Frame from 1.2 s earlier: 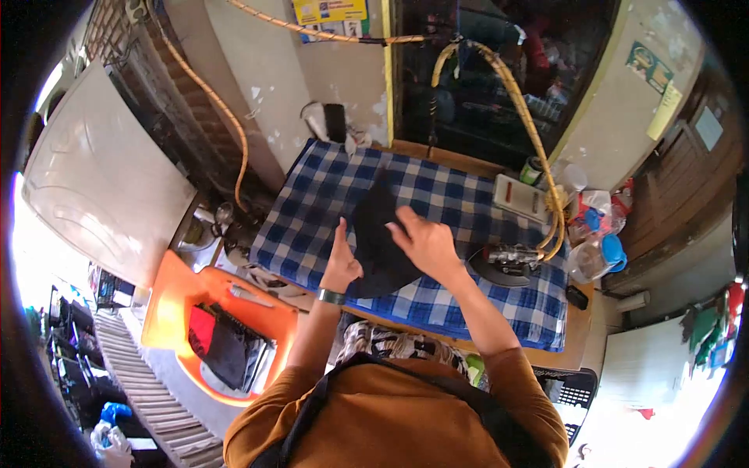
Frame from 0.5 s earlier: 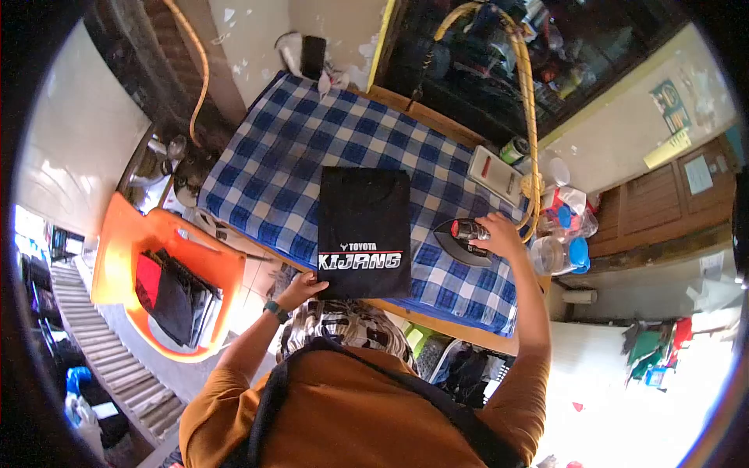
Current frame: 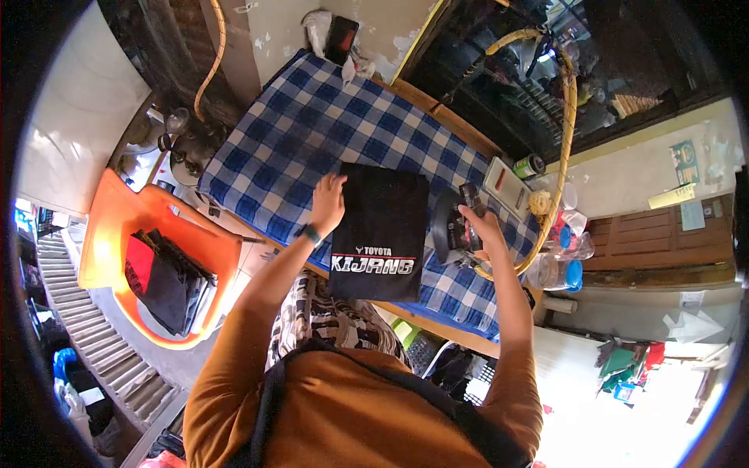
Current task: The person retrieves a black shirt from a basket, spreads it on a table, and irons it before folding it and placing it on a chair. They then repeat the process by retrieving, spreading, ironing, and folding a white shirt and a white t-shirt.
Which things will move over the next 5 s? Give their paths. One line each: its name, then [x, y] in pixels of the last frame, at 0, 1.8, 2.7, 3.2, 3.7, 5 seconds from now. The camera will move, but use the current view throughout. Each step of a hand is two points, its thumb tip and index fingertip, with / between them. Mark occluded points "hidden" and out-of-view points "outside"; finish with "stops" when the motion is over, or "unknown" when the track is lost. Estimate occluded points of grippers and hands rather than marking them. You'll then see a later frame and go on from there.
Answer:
folded black Toyota Kijang shirt: [379, 232] [358, 250] [154, 283] [156, 277] stops
steam iron with hose: [456, 227] [482, 251] stops
left hand: [344, 187]/[344, 181] [319, 281]/[322, 263] [171, 325]/[165, 319] [215, 328]/[216, 330] [341, 304]/[341, 299] [512, 317]/[520, 296]
right hand: [460, 206]/[466, 217] [414, 244]/[425, 238] [190, 278]/[190, 277] [370, 334]/[368, 333] [439, 390]/[444, 392] [498, 353]/[518, 343]

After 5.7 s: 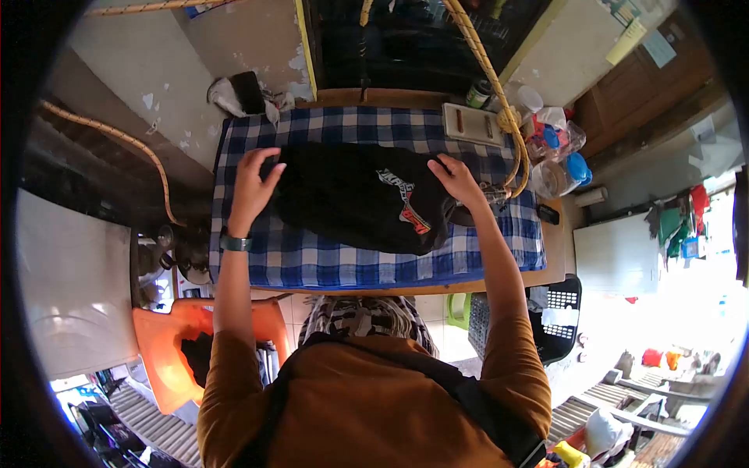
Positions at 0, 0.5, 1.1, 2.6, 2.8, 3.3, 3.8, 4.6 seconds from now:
black T-shirt with red and gray graphic: [363, 197] [393, 161] [412, 85] [294, 194] [320, 198] [342, 213] [341, 210] [307, 101]
left hand: [283, 161]/[278, 146] [393, 117]/[377, 102] outside [200, 252]/[205, 255] [206, 258]/[209, 259] [225, 272]/[231, 270] [229, 271]/[236, 265] [82, 96]/[99, 83]
right hand: [430, 161]/[436, 159] [473, 97]/[474, 88] [525, 80]/[513, 54] [420, 126]/[432, 122] [448, 191]/[462, 186] [444, 236]/[454, 234] [466, 214]/[464, 227] [596, 71]/[567, 56]

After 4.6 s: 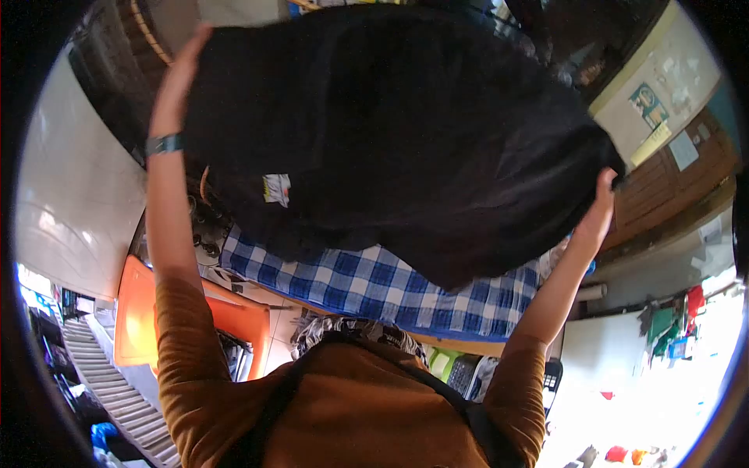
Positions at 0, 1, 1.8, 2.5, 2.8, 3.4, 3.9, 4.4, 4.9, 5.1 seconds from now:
black T-shirt with red and gray graphic: [398, 135] [356, 230] [359, 240] [368, 252] [368, 256] [366, 253] [361, 244] stops
left hand: [196, 31]/[210, 31] [234, 246]/[230, 249] [242, 259]/[238, 261] [360, 151]/[363, 146] [352, 153]/[348, 147] [348, 152]/[342, 146] [356, 163]/[371, 152] [370, 276]/[375, 251] [458, 208]/[458, 199] [472, 179]/[460, 164]
right hand: [611, 166]/[593, 151] [469, 296]/[471, 291] [460, 323]/[469, 323] [448, 173]/[450, 171] [444, 176]/[449, 180] [475, 175]/[470, 182] [443, 171]/[452, 164] [457, 298]/[467, 301] [457, 314]/[459, 296] [455, 315]/[458, 293]

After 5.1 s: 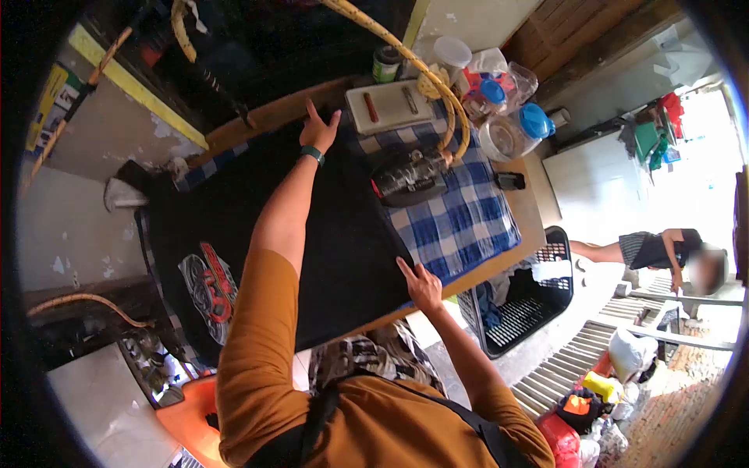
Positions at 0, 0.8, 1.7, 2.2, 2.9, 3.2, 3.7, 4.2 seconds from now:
steam iron with hose: [410, 178] [410, 178] [366, 273] [383, 286] [248, 311] [299, 191] [175, 244] [195, 290]
left hand: [334, 110]/[311, 101] [362, 223]/[339, 204] [302, 351]/[295, 328] [282, 362]/[266, 346] [159, 286]/[152, 286] [149, 247]/[145, 249] [148, 275]/[149, 282] [168, 313]/[170, 315]
right hand: [413, 276]/[400, 254] [418, 217]/[408, 188] [365, 271]/[379, 257] [386, 291]/[377, 272] [238, 314]/[236, 285] [284, 180]/[291, 180] [163, 249]/[170, 230] [183, 288]/[191, 272]

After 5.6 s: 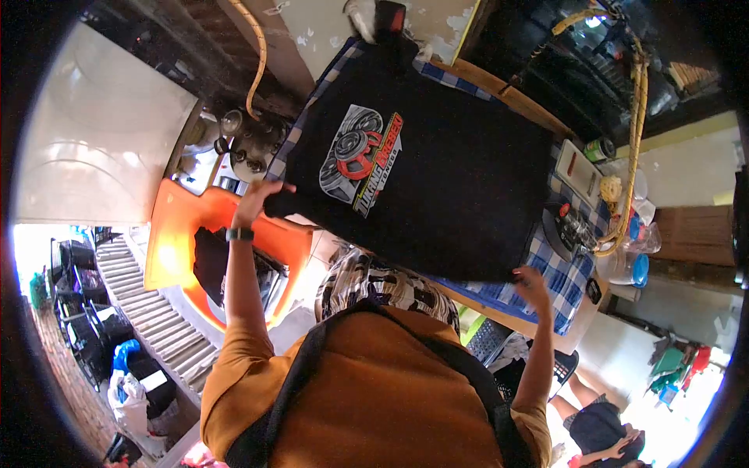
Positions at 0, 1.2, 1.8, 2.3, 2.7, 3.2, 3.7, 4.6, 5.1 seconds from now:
black T-shirt with red and gray graphic: [412, 170] [443, 181] [444, 179] [444, 179] [435, 179] [403, 164] [427, 169] [420, 169] [427, 166]
left hand: [280, 180]/[291, 182] [290, 166]/[281, 167] [390, 213]/[400, 190] [375, 207]/[382, 183] [286, 168]/[278, 161] [314, 151]/[307, 131] [350, 111]/[346, 107] [335, 132]/[330, 125] [353, 81]/[347, 75]
right hand: [522, 278]/[518, 271] [530, 245]/[538, 242] [524, 252]/[534, 250] [504, 248]/[528, 240] [489, 239]/[515, 233] [440, 170]/[459, 158] [385, 136]/[401, 132] [419, 191]/[417, 168] [536, 170]/[548, 162]

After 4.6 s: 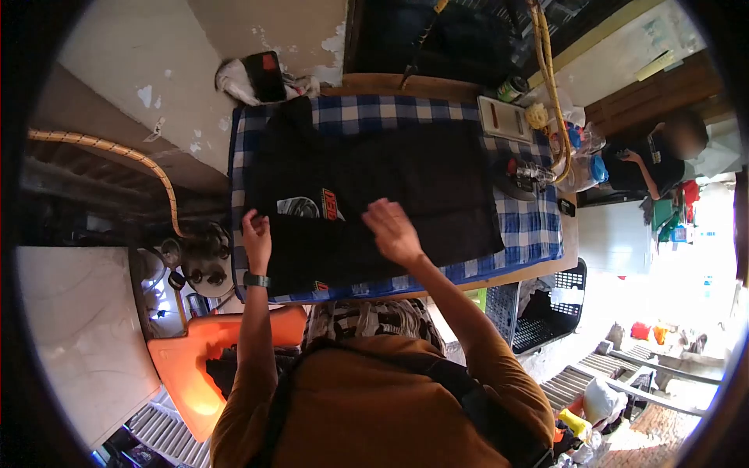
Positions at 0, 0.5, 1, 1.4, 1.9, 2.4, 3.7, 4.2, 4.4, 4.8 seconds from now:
black T-shirt with red and gray graphic: [369, 205] [373, 200] [374, 203] [378, 227] [380, 229] [368, 232] [361, 229] [366, 230] [373, 228] [373, 228]
left hand: [274, 216]/[264, 210] [262, 157]/[253, 153] [283, 126]/[264, 129] [264, 228]/[261, 221] [272, 252]/[263, 250] [250, 211]/[249, 221] [281, 250]/[284, 242] [272, 241]/[270, 254] [259, 226]/[249, 230] [266, 200]/[255, 200]
right hand: [383, 230]/[370, 212] [471, 148]/[478, 134] [467, 131]/[463, 124] [500, 193]/[493, 182] [495, 214]/[486, 204] [474, 204]/[471, 187] [341, 274]/[331, 272] [317, 218]/[314, 210] [330, 225]/[326, 212] [493, 211]/[497, 210]

